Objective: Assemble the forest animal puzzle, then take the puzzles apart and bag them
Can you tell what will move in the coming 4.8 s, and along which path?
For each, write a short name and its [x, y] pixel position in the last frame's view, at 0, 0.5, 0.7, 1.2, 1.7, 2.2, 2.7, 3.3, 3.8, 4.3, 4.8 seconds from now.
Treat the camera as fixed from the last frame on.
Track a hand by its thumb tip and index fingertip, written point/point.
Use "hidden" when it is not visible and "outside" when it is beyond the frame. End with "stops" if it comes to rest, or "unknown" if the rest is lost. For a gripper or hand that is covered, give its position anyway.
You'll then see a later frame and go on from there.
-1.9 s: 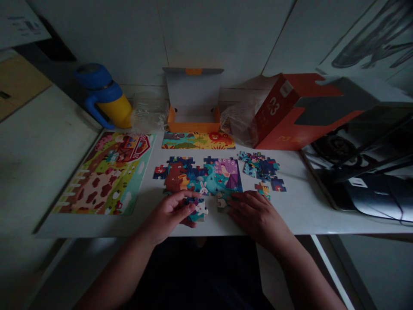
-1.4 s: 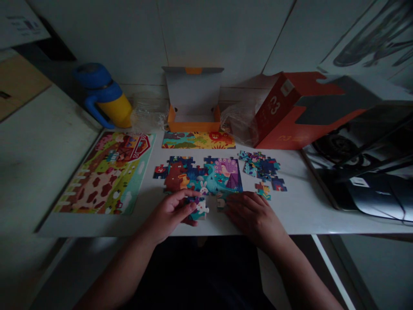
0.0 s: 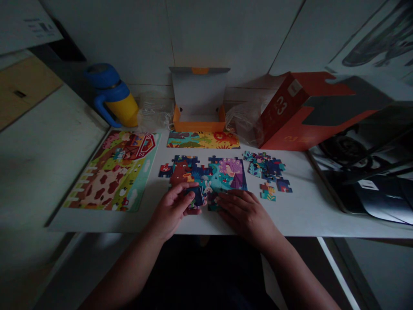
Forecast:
white rabbit puzzle piece: [214, 201] hidden hidden hidden [222, 205] stops
dark blue corner puzzle piece: [195, 196] [203, 199] [203, 202] [203, 201] [238, 163] [236, 153] stops
blue puzzle piece with yellow markings: hidden hidden hidden hidden [206, 200] [204, 175] [200, 177] [199, 172] [198, 174] [196, 171] [196, 171]
left hand: [197, 194]/[196, 185] [201, 201]/[203, 188] [204, 204]/[206, 192] [200, 198]/[203, 190] [202, 196]/[206, 190] [209, 175]/[215, 170] [203, 178]/[208, 174] [198, 171]/[200, 167] [195, 173]/[196, 169] [194, 170]/[192, 167] [197, 174]/[195, 167]
right hand: [224, 212]/[216, 203] [218, 213]/[212, 198] [211, 216]/[206, 202] [214, 213]/[207, 200] [242, 173]/[238, 165] [241, 159]/[236, 155] [240, 160]/[234, 159] [243, 162]/[234, 159] [240, 165]/[230, 159] [231, 168]/[224, 161] [206, 177]/[199, 166]

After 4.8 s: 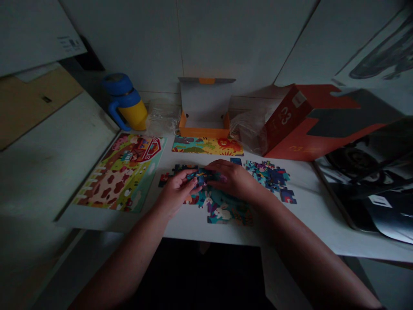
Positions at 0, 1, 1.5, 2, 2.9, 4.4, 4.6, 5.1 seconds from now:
blue puzzle piece with yellow markings: [199, 177] [198, 178] [197, 178] [218, 160] stops
purple and teal puzzle piece: hidden hidden hidden hidden hidden [277, 177] [252, 183] [202, 225]
left hand: [199, 179]/[198, 172] [199, 178]/[199, 173] [199, 180]/[199, 169] [203, 183]/[203, 175] [204, 185]/[205, 178] [178, 266]/[168, 276] [189, 265]/[178, 283] [202, 224]/[202, 221]
right hand: [208, 183]/[202, 171] [226, 165]/[224, 158] [219, 169]/[215, 162] [222, 160]/[221, 156] [219, 162]/[215, 157] [266, 176]/[269, 169] [250, 191]/[259, 184] [212, 247]/[201, 246]

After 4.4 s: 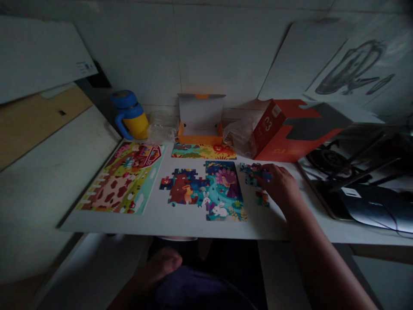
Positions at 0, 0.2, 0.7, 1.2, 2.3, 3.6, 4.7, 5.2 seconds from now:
purple and teal puzzle piece: [266, 177] [244, 182] [197, 221] [200, 215] [207, 210] stops
puzzle piece with yellow plant: [263, 198] [263, 198] [263, 198] [263, 198] [263, 198] [268, 204] [190, 209] [191, 210]
left hand: [181, 260]/[171, 274] [191, 258]/[181, 278] [202, 219]/[202, 218] [199, 215]/[200, 208] [205, 223]/[212, 217] [177, 213]/[178, 202] [185, 211]/[187, 208] [184, 212]/[190, 210]
right hand: [256, 176]/[259, 170] [243, 189]/[250, 182] [212, 238]/[202, 237] [229, 222]/[230, 219] [228, 221]/[230, 218] [272, 211]/[276, 208] [222, 216]/[220, 215] [220, 217]/[218, 215]

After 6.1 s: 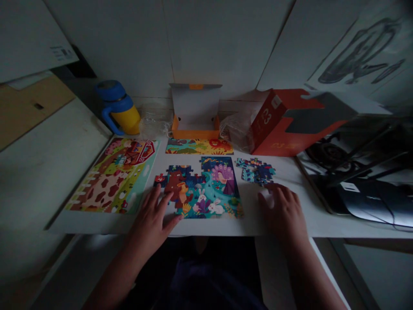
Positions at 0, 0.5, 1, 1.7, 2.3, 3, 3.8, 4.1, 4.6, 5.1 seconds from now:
blue puzzle piece with orange spot: [272, 187] [275, 189] [262, 188] [239, 187] [266, 175] [264, 175] [270, 180] [263, 181] [207, 206] [169, 158]
left hand: [179, 214]/[173, 193] [184, 217]/[179, 196] [183, 214]/[181, 198] [188, 191]/[190, 187] [164, 167]/[168, 164] [170, 173]/[173, 172] [170, 172]/[172, 171] [166, 168]/[168, 167] [201, 203]/[203, 199] [164, 160]/[167, 155]
right hand: [260, 196]/[262, 188] [270, 193]/[277, 184] unknown

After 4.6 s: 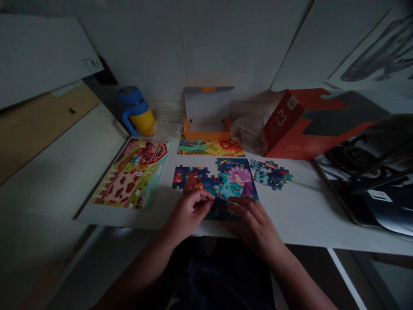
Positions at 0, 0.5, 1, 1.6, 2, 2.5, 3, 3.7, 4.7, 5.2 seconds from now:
blue puzzle piece with orange spot: [219, 207] [181, 158] [182, 162] stops
navy edge puzzle piece: hidden hidden hidden hidden [281, 181] [240, 185] [203, 176] [193, 161] stops
left hand: [213, 203]/[215, 199] [176, 160]/[179, 155] [177, 163]/[180, 157] [176, 166]/[184, 167] [176, 166]/[181, 169] [188, 169]/[192, 167] [199, 175]/[202, 172] [191, 158]/[196, 156] [190, 162]/[192, 161] [193, 159]/[194, 159]
right hand: [229, 223]/[228, 207] [228, 213]/[227, 200] [229, 212]/[227, 200] [254, 195]/[252, 187] [273, 181]/[285, 177] [240, 199]/[249, 192] [217, 208]/[218, 197] [217, 208]/[219, 201] [274, 181]/[282, 177] [274, 180]/[280, 176]

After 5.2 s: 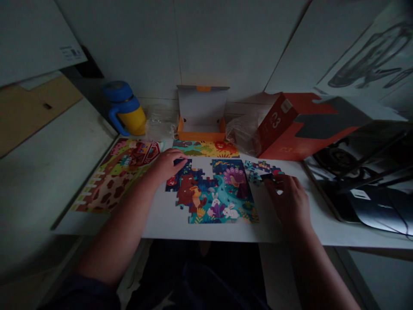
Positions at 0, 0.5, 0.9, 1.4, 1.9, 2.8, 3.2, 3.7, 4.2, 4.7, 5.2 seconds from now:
puzzle piece with round orange figure: [269, 178] [215, 183] [196, 164] [196, 165] [197, 166] [196, 166] [196, 166] [196, 166] [196, 166] hidden hidden
teal and blue puzzle piece: [274, 183] [274, 183] [274, 183] [274, 183] [274, 183] [275, 187] [269, 187] [230, 185] [214, 160] [206, 164] [208, 163]
left hand: [187, 161]/[189, 161] [210, 180]/[213, 179] [192, 159]/[198, 157] [195, 160]/[201, 158] [197, 166]/[200, 165] [194, 165]/[197, 165] [190, 159]/[193, 158] [195, 164]/[199, 163] [193, 163]/[197, 163] [195, 166]/[200, 166] [205, 176]/[210, 171]
right hand: [268, 182]/[273, 178] [220, 195]/[220, 194] [217, 198]/[215, 194] [217, 198]/[214, 195] [215, 200]/[212, 197] [274, 192]/[279, 180] [266, 190]/[267, 190] [232, 191]/[234, 188] [216, 163]/[215, 156] [210, 164]/[208, 158] [249, 148]/[248, 149]

